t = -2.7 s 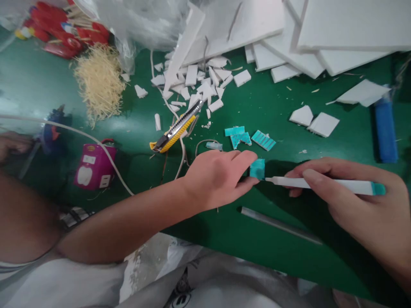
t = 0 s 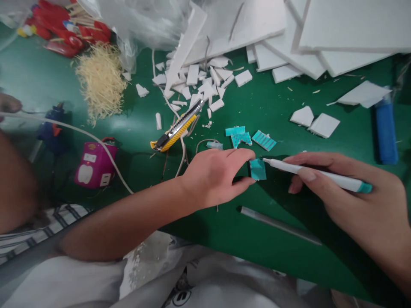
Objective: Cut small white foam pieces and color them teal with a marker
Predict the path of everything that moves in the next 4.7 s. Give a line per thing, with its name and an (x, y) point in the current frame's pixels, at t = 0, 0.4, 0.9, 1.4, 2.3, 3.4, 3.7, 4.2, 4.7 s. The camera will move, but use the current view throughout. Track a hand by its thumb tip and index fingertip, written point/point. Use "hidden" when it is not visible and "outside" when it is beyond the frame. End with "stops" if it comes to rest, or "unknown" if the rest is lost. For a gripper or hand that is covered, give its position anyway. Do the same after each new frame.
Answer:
white marker with teal end: (318, 175) (317, 174) (318, 176) (318, 177) (319, 184) (315, 175) (317, 177) (322, 188) (318, 176)
right hand: (295, 166)/(286, 167) (294, 166)/(287, 170) (297, 166)/(287, 170) (294, 168)/(288, 175) (298, 168)/(290, 178) (295, 168)/(284, 169) (294, 170)/(286, 176) (294, 170)/(289, 182) (294, 167)/(286, 167)

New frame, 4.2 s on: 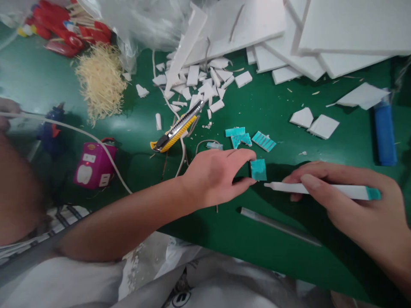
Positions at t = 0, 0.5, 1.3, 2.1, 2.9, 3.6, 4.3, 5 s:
white marker with teal end: (322, 190) (318, 178) (317, 181) (314, 180) (324, 181) (330, 181) stops
left hand: (249, 178)/(249, 163) (248, 178)/(249, 161) (249, 178)/(250, 163) (249, 178)/(249, 164) (242, 176)/(255, 160) (246, 175)/(249, 164) (245, 174)/(248, 166) (252, 177)/(242, 157)
right hand: (294, 172)/(289, 184) (294, 169)/(286, 169) (295, 170)/(286, 172) (293, 171)/(284, 174) (301, 168)/(290, 173) (303, 166)/(294, 173) (303, 168)/(294, 176) (303, 164)/(293, 173)

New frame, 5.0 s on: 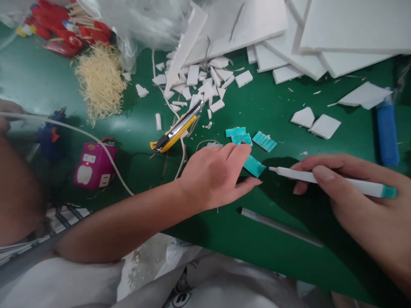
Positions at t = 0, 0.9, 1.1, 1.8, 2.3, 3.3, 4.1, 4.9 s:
white marker with teal end: (333, 181) (326, 179) (324, 178) (321, 182) (318, 177) (324, 180) (327, 179) (328, 177)
right hand: (306, 163)/(295, 173) (301, 170)/(293, 171) (301, 168)/(293, 170) (298, 170)/(292, 178) (297, 170)/(288, 170) (301, 168)/(293, 178) (304, 166)/(296, 174) (308, 172)/(299, 171)

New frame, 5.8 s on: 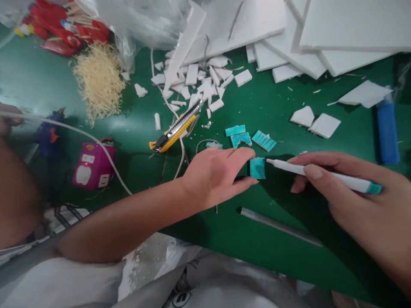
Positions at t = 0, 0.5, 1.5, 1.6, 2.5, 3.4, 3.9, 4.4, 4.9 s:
white marker with teal end: (324, 175) (324, 175) (327, 183) (326, 180) (327, 185) (333, 187) (330, 183) stops
right hand: (300, 164)/(293, 169) (303, 163)/(293, 169) (303, 167)/(293, 178) (303, 167)/(294, 177) (305, 168)/(295, 183) (305, 168)/(297, 185) (310, 168)/(300, 181) (312, 168)/(301, 185) (308, 166)/(298, 180)

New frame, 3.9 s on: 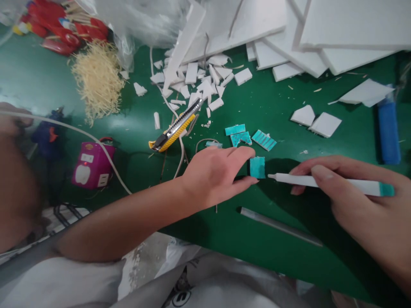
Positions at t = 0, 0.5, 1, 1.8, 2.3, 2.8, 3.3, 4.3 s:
white marker with teal end: (331, 183) (335, 185) (333, 183) (338, 180) (337, 178) (328, 176) (331, 186) (328, 175)
left hand: (253, 177)/(247, 161) (251, 176)/(247, 160) (252, 176)/(247, 161) (244, 175)/(257, 151) (248, 172)/(252, 159) (250, 170)/(250, 163) stops
right hand: (310, 167)/(300, 181) (313, 168)/(301, 185) (308, 166)/(298, 180) (315, 164)/(303, 175) (312, 160)/(301, 170) (308, 165)/(298, 174) (305, 163)/(295, 179) (308, 160)/(297, 169)

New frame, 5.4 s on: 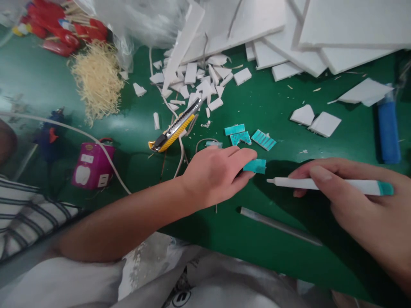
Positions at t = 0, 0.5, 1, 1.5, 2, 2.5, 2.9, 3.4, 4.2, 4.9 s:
white marker with teal end: (330, 185) (329, 183) (327, 183) (325, 175) (325, 179) (324, 180) (326, 183) (324, 180) stops
right hand: (305, 162)/(296, 178) (303, 162)/(294, 177) (302, 163)/(293, 178) (303, 162)/(294, 168) (303, 165)/(293, 174) (302, 164)/(292, 174) (300, 167)/(292, 176) (302, 166)/(294, 175) (300, 165)/(291, 174) (304, 167)/(291, 171)

